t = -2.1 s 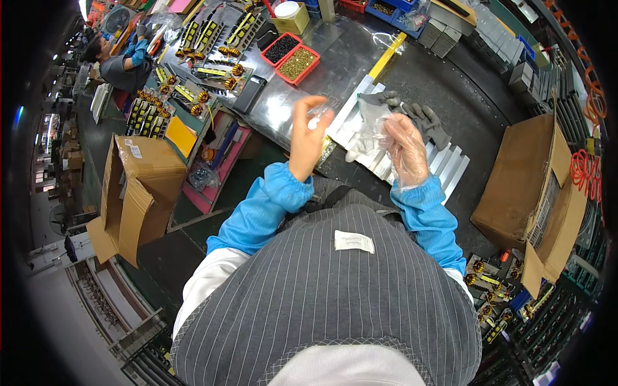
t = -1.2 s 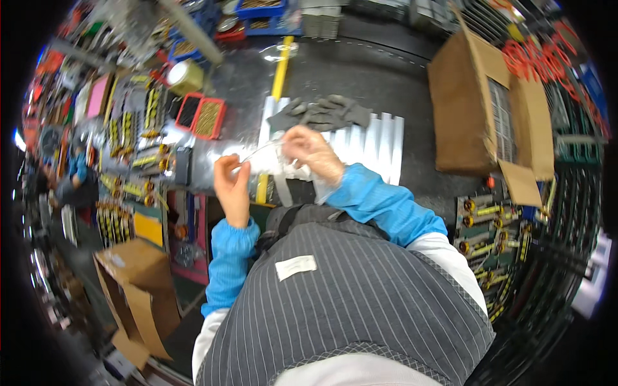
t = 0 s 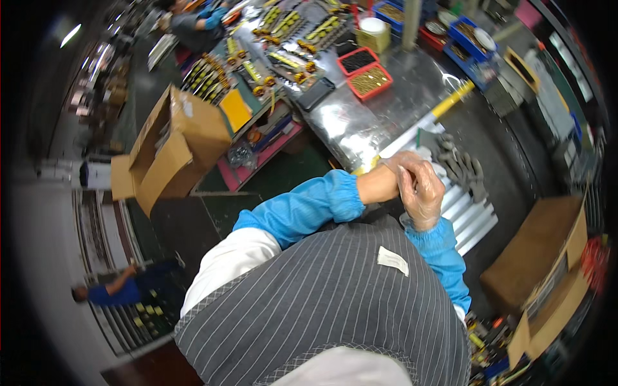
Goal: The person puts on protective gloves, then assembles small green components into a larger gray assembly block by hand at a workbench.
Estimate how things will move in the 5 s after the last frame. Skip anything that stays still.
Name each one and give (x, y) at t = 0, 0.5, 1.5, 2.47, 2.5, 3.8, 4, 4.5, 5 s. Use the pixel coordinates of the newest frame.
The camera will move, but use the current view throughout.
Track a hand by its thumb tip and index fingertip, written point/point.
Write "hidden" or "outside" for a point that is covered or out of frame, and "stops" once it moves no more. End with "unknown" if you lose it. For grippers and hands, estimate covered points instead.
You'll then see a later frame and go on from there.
clear plastic glove: (406, 166) (385, 164) (387, 121) (347, 60) (347, 60) (321, 77) (321, 68) (304, 77) (305, 68)
left hand: (415, 182)/(420, 174) (399, 190)/(411, 181) (378, 106)/(395, 97) (334, 42)/(360, 35) (334, 42)/(362, 35) (314, 51)/(338, 49) (311, 43)/(330, 39) (308, 56)/(343, 63) (309, 51)/(332, 80)
right hand: (404, 170)/(405, 164) (376, 171)/(375, 166) (383, 152)/(387, 148) (345, 103)/(353, 94) (347, 103)/(355, 93) (313, 125)/(318, 125) (314, 121)/(318, 121) (359, 121)/(351, 121) (335, 98)/(335, 100)

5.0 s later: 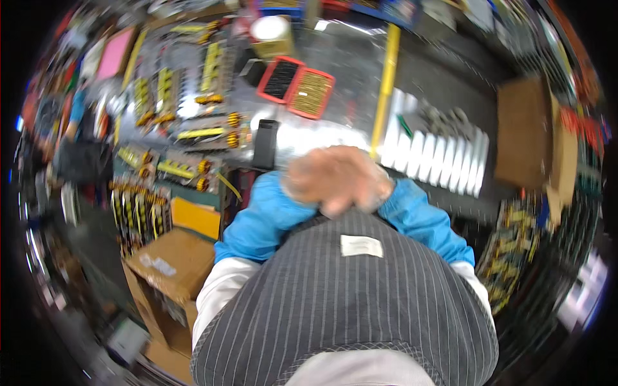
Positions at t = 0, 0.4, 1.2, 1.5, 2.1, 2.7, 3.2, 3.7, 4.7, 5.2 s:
clear plastic glove: (328, 179) (347, 159) (356, 148) (343, 150) (335, 142) (324, 134) (314, 142) hidden hidden hidden
gray work glove with green cuff: (423, 120) (423, 120) (417, 115) (374, 140) (365, 130) (335, 103) (310, 102) (314, 118) (310, 99) (345, 92)
left hand: (312, 148)/(375, 175) (343, 120)/(377, 133) (376, 134)/(377, 132) (372, 139)/(366, 132) (355, 130)/(354, 128) (342, 126)/(340, 124) (328, 88)/(311, 73) (319, 84)/(326, 83) (303, 65)/(319, 64) (310, 60)/(343, 62)
right hand: (338, 162)/(335, 160) (409, 148)/(418, 136) (411, 127)/(414, 114) (374, 142)/(376, 125) (365, 123)/(367, 113) (347, 132)/(346, 121) (334, 133)/(333, 128) (325, 151)/(318, 147) (324, 145)/(329, 140) (347, 147)/(341, 134)

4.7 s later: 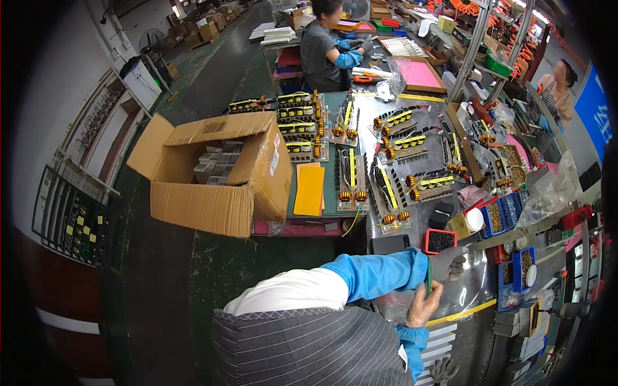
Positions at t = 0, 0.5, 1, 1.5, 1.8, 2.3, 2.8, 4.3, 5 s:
gray work glove with green cuff: (447, 263) (460, 283) (405, 292) (420, 301) (416, 305) (425, 321) (419, 303) (415, 312) (413, 314)
gray work glove with green cuff: (442, 372) (442, 372) (442, 372) (442, 372) (444, 371) (458, 336) (428, 333) (432, 319) (430, 322)
left hand: (465, 248)/(466, 258) (476, 253)/(483, 273) (427, 291)/(429, 297) (443, 291)/(441, 304) (440, 296)/(438, 309) (447, 332)/(454, 322) (433, 325)/(436, 319) (432, 321)/(437, 309) (427, 322)/(432, 313)
right hand: (424, 286)/(428, 287) (418, 302)/(422, 294) (447, 371)/(450, 368) outside (444, 382)/(442, 385) (454, 345)/(457, 345) (438, 342)/(439, 340) (419, 330)/(435, 314) (421, 331)/(430, 318)

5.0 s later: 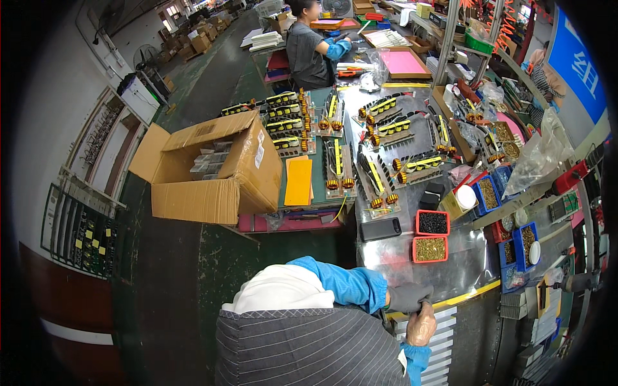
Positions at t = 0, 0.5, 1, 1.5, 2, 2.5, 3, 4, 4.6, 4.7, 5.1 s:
left hand: (422, 306)/(426, 296) (421, 311)/(426, 300) (421, 308)/(427, 305) (424, 304)/(431, 305) (427, 299)/(435, 298) (429, 297)/(437, 300) (430, 304)/(436, 301) (433, 294)/(439, 295) (436, 307)/(440, 300) (433, 308)/(439, 299) (430, 311)/(438, 303)
right hand: (416, 315)/(424, 301) (418, 317)/(427, 304) (418, 317)/(428, 305) (422, 318)/(433, 306) (424, 314)/(436, 306) (424, 317)/(435, 308) (428, 313)/(437, 308) (432, 321)/(437, 309) (432, 317)/(444, 305) (432, 317)/(444, 306) (434, 319)/(448, 312)

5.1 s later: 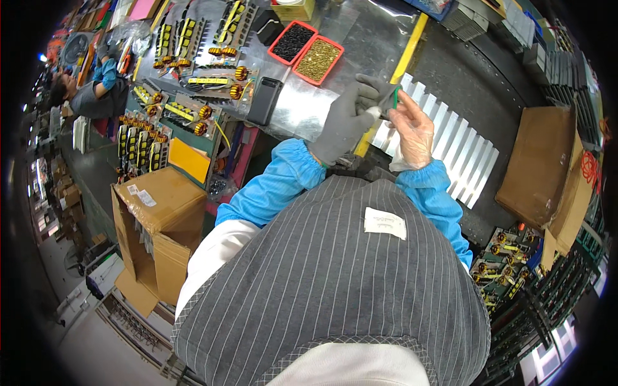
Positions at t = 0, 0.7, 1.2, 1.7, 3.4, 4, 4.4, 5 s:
gray work glove with green cuff: (344, 125) (333, 125) (327, 120) (335, 126) (288, 114) (290, 103) (295, 103) (303, 107)
gray work glove with green cuff: (382, 97) (378, 99) (372, 101) (377, 105) (314, 99) (320, 90) (326, 94) (329, 98)
left hand: (375, 113)/(374, 97) (365, 115)/(367, 98) (362, 108)/(364, 101) (368, 120)/(372, 108) (310, 108)/(311, 96) (315, 101)/(317, 85) (318, 106)/(319, 95) (327, 109)/(328, 94)
right hand: (390, 114)/(397, 92) (394, 110)/(398, 93) (411, 109)/(416, 91) (385, 116)/(387, 101) (318, 108)/(330, 101) (326, 97)/(338, 94) (329, 105)/(332, 93) (331, 102)/(340, 98)

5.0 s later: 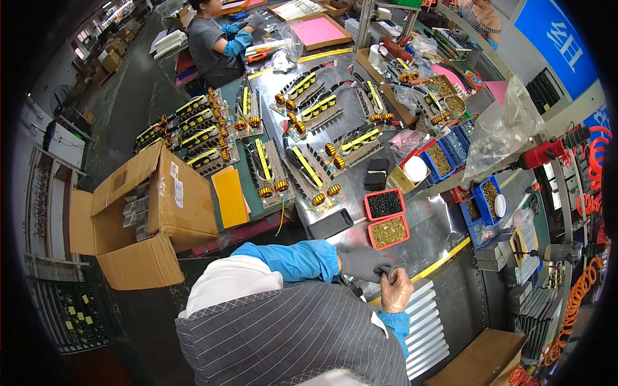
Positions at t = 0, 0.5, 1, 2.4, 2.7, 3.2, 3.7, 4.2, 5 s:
gray work glove with green cuff: (363, 262) (361, 262) (361, 261) (363, 262) (364, 263) (362, 266) (361, 263) (354, 249) (345, 232)
gray work glove with green cuff: (385, 272) (386, 272) (387, 270) (387, 272) (388, 271) (385, 273) (386, 272) (399, 264) (392, 257)
left hand: (378, 278)/(385, 268) (380, 279)/(383, 269) (380, 281)/(383, 269) (380, 280)/(384, 273) (381, 280)/(385, 272) (381, 281)/(382, 273) (380, 279)/(386, 270) (381, 265)/(385, 248) (371, 229)/(374, 231)
right hand: (384, 276)/(393, 279) (386, 281)/(392, 269) (389, 278)/(392, 270) (385, 278)/(394, 270) (386, 278)/(394, 271) (383, 279)/(390, 273) (383, 277)/(391, 272) (415, 276)/(419, 278) (411, 281)/(415, 281)

